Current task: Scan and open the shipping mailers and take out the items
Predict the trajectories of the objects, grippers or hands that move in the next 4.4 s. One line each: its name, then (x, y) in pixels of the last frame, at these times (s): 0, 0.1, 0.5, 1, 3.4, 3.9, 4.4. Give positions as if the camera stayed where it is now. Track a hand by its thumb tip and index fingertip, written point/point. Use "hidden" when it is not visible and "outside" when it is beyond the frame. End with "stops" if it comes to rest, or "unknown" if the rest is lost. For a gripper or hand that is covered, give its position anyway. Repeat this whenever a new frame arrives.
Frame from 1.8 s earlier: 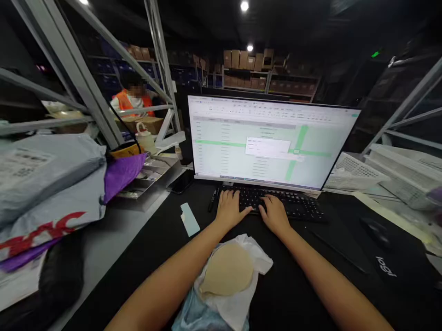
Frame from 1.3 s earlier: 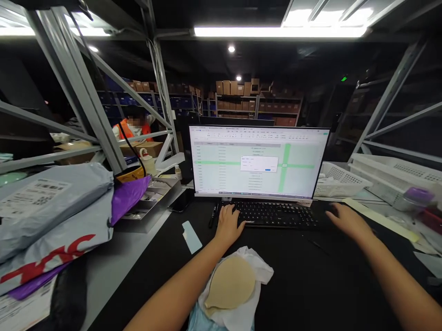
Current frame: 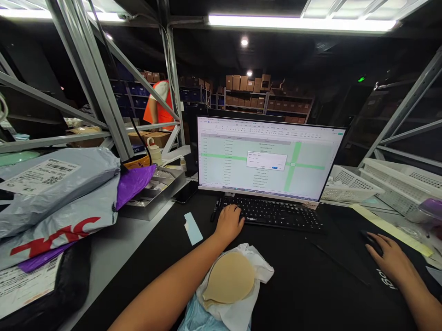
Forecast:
left hand: (241, 218)/(241, 212) (241, 218)/(241, 212) (242, 220)/(241, 213) (242, 222)/(241, 216) (245, 228)/(241, 217) stops

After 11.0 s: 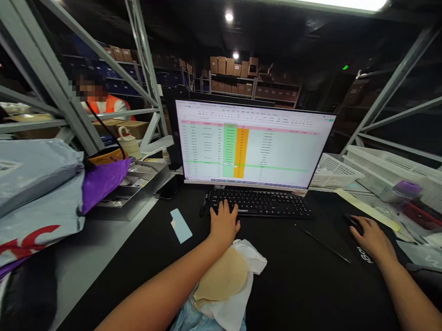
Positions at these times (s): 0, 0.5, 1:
left hand: (237, 221)/(236, 204) (235, 212)/(230, 206) (224, 265)/(211, 258)

